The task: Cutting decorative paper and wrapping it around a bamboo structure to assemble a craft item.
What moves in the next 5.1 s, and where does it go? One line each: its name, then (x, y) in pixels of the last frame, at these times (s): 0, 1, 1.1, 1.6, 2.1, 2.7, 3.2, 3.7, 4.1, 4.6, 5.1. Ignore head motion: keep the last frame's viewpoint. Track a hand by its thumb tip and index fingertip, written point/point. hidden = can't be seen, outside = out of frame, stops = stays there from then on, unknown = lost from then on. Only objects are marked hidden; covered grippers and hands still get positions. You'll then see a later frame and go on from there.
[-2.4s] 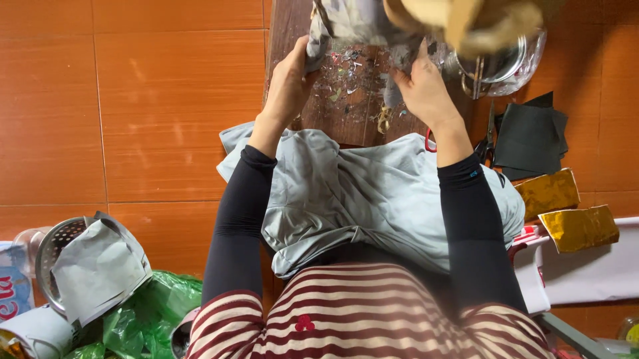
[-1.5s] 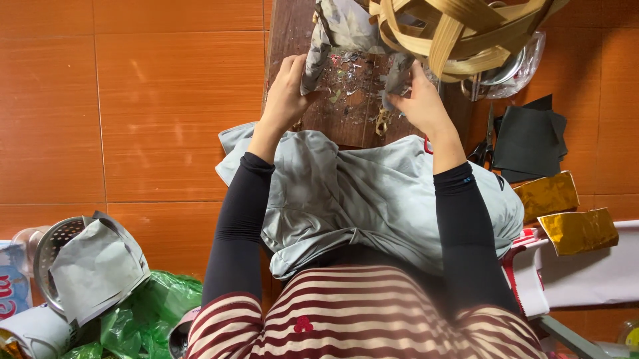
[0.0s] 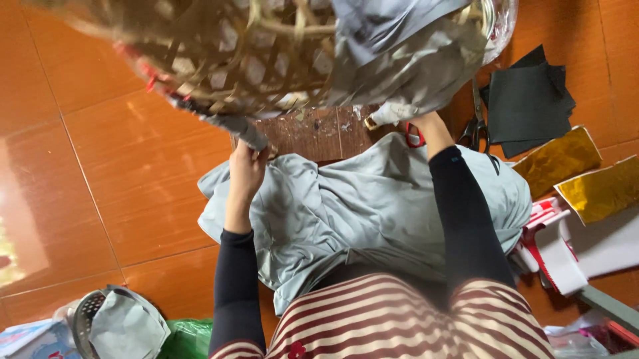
paper-covered bamboo horse frame: (319, 55) (312, 65) (306, 66) (338, 65) (337, 77) (334, 77) (334, 72) (327, 93) (297, 84) (295, 89) (276, 65)
left hand: (267, 148)/(260, 139) (214, 155)/(223, 102) (213, 157)/(222, 106) (231, 119)/(221, 78) (226, 111)/(230, 76) (219, 109)/(228, 77) (274, 152)/(241, 104) (253, 136)/(229, 111) (329, 165)/(326, 158) (329, 170)/(326, 154) (253, 128)/(221, 105)
right hand: (396, 102)/(393, 97) (404, 59)/(395, 52) (408, 57)/(398, 51) (412, 102)/(407, 86) (396, 111)/(397, 95) (396, 99)/(397, 88) (400, 106)/(414, 74) (331, 66)/(330, 65) (295, 69)/(299, 78) (293, 60)/(296, 69) (293, 70)/(294, 81)

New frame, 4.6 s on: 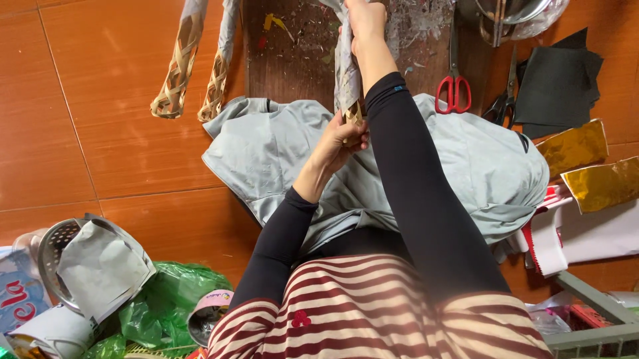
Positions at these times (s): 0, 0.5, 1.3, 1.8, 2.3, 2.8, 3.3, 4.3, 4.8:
paper-covered bamboo horse frame: (344, 25) outside outside (431, 20) (408, 29) (400, 31) (398, 27) (423, 9) (452, 3)
left hand: (363, 126)/(362, 109) (289, 59)/(260, 22) (286, 67)/(268, 40) (304, 87)/(288, 61) outside (262, 13)/outside (222, 48)/(214, 26) (268, 48)/(274, 27) (307, 100)/(300, 88)
right hand: outside/(347, 4) outside/(345, 15) (451, 63)/(462, 38) (459, 83)/(476, 54) (429, 118)/(435, 102) (423, 104)/(426, 95) (434, 85)/(438, 71) (445, 101)/(443, 82) (447, 72)/(457, 54)

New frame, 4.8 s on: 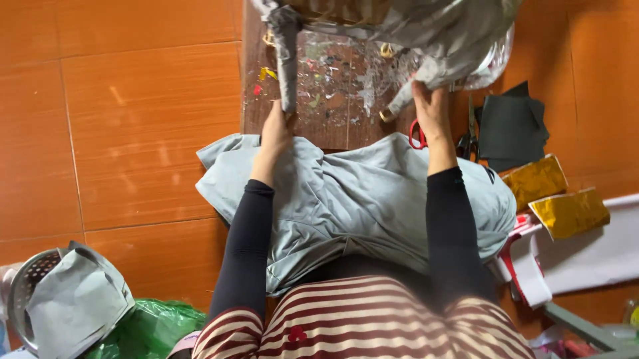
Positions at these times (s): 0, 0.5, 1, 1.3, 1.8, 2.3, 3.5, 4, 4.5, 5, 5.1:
paper-covered bamboo horse frame: (409, 20) (397, 7) (420, 28) (436, 57) (364, 36) (343, 30) outside outside outside (276, 55) (284, 69)
black paper sheet: (509, 128) (509, 128) (509, 128) (509, 128) (509, 128) (509, 128) (509, 128) (509, 128) (535, 123) (535, 118) (502, 120)
left hand: (295, 113)/(288, 103) (295, 112)/(286, 106) (291, 110)/(282, 102) (289, 114)/(275, 88) (296, 129)/(287, 114) (189, 134)/(180, 118) (302, 194)/(302, 190) (303, 174)/(301, 174) (294, 166)/(295, 167) (274, 119)/(291, 117) (279, 124)/(296, 121)
right hand: (415, 81)/(422, 67) (410, 82)/(418, 70) (417, 77)/(419, 67) (410, 90)/(437, 58) (395, 118)/(415, 83) (327, 138)/(325, 109) (521, 341)/(469, 335) (502, 123)/(505, 126) (496, 129)/(500, 131) (531, 122)/(532, 125) (495, 135)/(498, 137)

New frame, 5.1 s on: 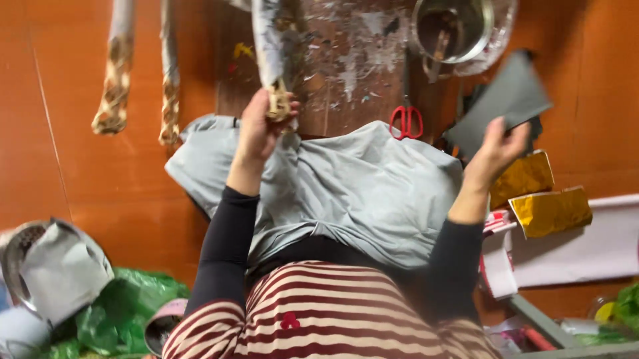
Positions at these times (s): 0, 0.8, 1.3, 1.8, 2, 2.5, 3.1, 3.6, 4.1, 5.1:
paper-covered bamboo horse frame: (270, 30) (268, 72) stops
black paper sheet: (501, 105) (319, 173) (288, 149) (280, 134) (277, 131) (272, 118) (276, 117) (289, 122) (294, 120) (286, 114)
left hand: (262, 93)/(281, 91) (292, 170)/(296, 160) (251, 153)/(245, 142) (251, 136)/(272, 132) (248, 132)/(272, 126) (282, 132)/(267, 118) (272, 110)/(258, 101) (287, 94)/(273, 77) (290, 98)/(282, 83) (286, 94)/(291, 101)
right hand: (494, 121)/(496, 124) (358, 153)/(351, 147) (329, 141)/(324, 118) (326, 132)/(328, 96) (303, 163)/(292, 131) (291, 105)/(293, 104) (283, 100)/(292, 99) (284, 102)/(291, 97) (334, 91)/(327, 91) (292, 110)/(294, 107)

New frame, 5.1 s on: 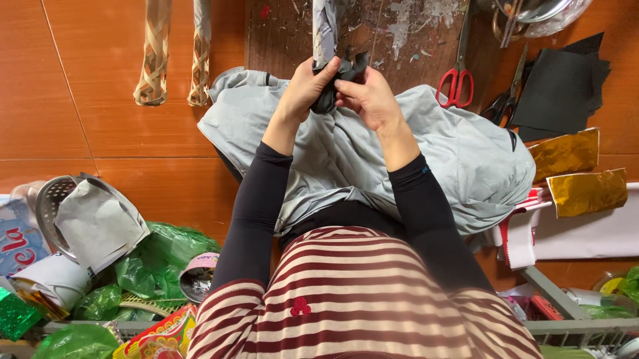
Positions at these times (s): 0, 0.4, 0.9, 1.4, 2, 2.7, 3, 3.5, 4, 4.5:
paper-covered bamboo horse frame: (324, 28) (330, 26) outside outside outside (353, 9) stops
black paper sheet: (334, 82) (330, 94) (333, 104) (349, 96) (351, 97) (342, 97) stops
red and white paper strip: (519, 240) (519, 240) (519, 240) (519, 240) (534, 270) (580, 203) (537, 144) (414, 162) (419, 207) (405, 187)
left hand: (336, 59)/(339, 68) (331, 59)/(342, 62) (331, 63)/(342, 69) (350, 53)/(363, 62) (347, 54)/(359, 53) (306, 44)/(314, 35) (380, 119)/(401, 153) (376, 85)/(435, 101) (411, 188)/(413, 200) (390, 211)/(397, 212)
right hand: (340, 77)/(342, 74) (336, 72)/(342, 69) (340, 77)/(342, 69) (536, 139)/(547, 126) (568, 228)/(569, 236) outside (499, 169)/(493, 171) (438, 253)/(434, 258) (455, 282)/(448, 274) (410, 152)/(414, 146)

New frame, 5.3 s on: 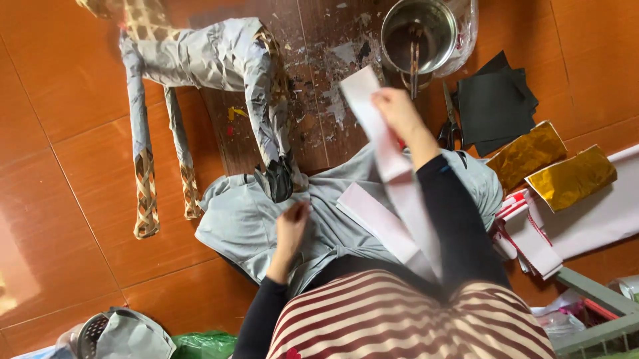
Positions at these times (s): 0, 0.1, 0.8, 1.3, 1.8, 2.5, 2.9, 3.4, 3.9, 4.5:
red and white paper strip: (391, 155) (416, 148) (473, 157) (367, 167) (297, 165) (306, 151) (306, 148) (310, 147) stops
pair of chopsticks: (413, 68) (416, 68) (435, 70) (376, 91) stops
left hand: (303, 206)/(304, 202) (275, 213)/(274, 209) (259, 212)/(259, 210) (260, 203)/(252, 199) (240, 200)/(251, 183) (247, 176)/(253, 176) (242, 177)/(248, 179) (256, 177)/(241, 165) (259, 178)/(260, 163) (284, 177)/(265, 161)
right hand: (375, 97)/(373, 98) (407, 74)/(411, 77) (385, 57)/(381, 56) (338, 128)/(329, 108) (272, 189)/(249, 180) (302, 166)/(298, 164) (296, 159)/(294, 156) (295, 160)/(297, 160) stops

